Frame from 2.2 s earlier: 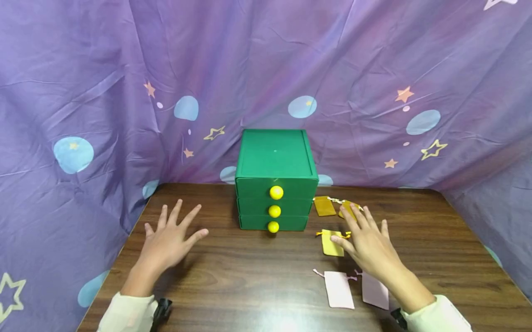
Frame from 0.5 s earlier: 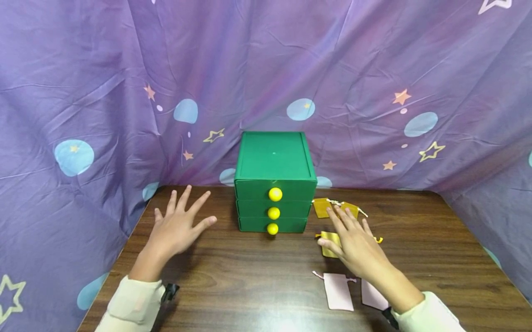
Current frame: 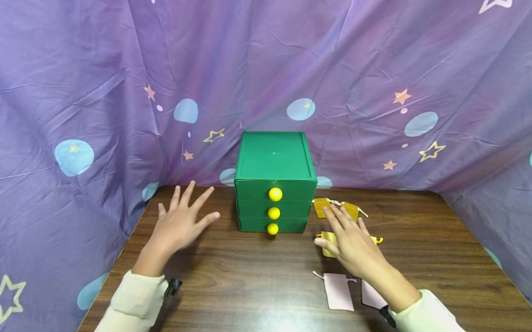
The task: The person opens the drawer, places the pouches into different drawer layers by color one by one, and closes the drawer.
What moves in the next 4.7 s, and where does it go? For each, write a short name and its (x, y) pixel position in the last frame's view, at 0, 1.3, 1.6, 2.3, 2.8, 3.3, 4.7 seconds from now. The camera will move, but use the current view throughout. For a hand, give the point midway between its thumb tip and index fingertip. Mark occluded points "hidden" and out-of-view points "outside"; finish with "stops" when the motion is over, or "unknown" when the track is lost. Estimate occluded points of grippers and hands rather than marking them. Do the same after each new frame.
right hand: (326, 222) (311, 221) (308, 221) (308, 222) (306, 221) (307, 222) (292, 210)

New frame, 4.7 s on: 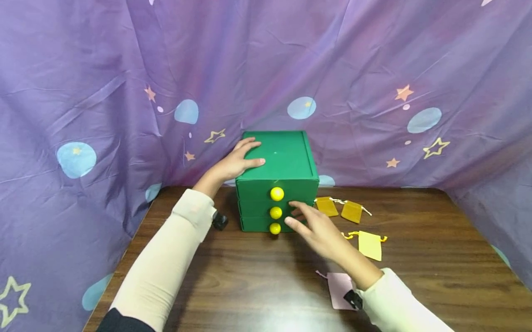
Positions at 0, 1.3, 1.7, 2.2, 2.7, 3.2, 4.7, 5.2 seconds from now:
green drawer with yellow knob: (277, 189) (277, 189) (277, 190) (278, 196) (278, 202) (278, 207) (279, 221) (279, 221)
right hand: (294, 209) (282, 189) (282, 192) (283, 198) (284, 203) (284, 209) (285, 224) (285, 224)

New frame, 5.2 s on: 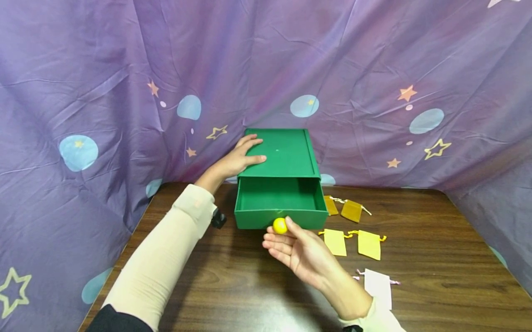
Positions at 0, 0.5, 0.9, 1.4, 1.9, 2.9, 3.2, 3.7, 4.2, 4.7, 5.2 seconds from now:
right hand: (286, 221) (287, 222) (295, 227) (315, 232) (327, 228) (332, 217) (334, 214) (334, 211) (336, 209) stops

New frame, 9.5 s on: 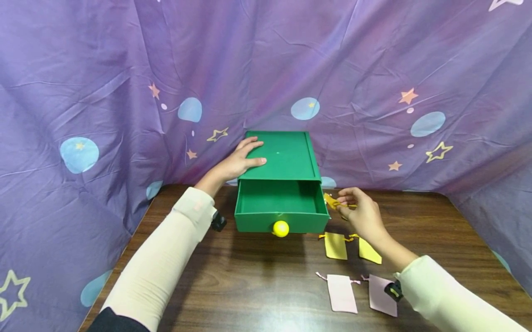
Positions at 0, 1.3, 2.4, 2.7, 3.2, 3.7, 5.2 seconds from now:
small orange drawstring pouch: (332, 202) (328, 189) (291, 195) (281, 194) (265, 191) (259, 200) (260, 206)
right hand: (345, 200) (341, 190) (304, 191) (293, 189) (278, 187) (270, 196) (271, 200)

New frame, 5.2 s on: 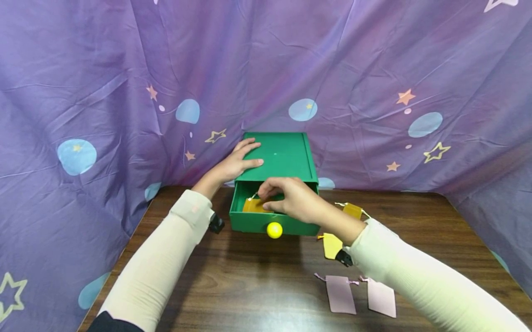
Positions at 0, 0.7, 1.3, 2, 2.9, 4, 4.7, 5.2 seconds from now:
right hand: (269, 201) (269, 197) (270, 191) (281, 186) (312, 177) (337, 179) (352, 185) (358, 188)

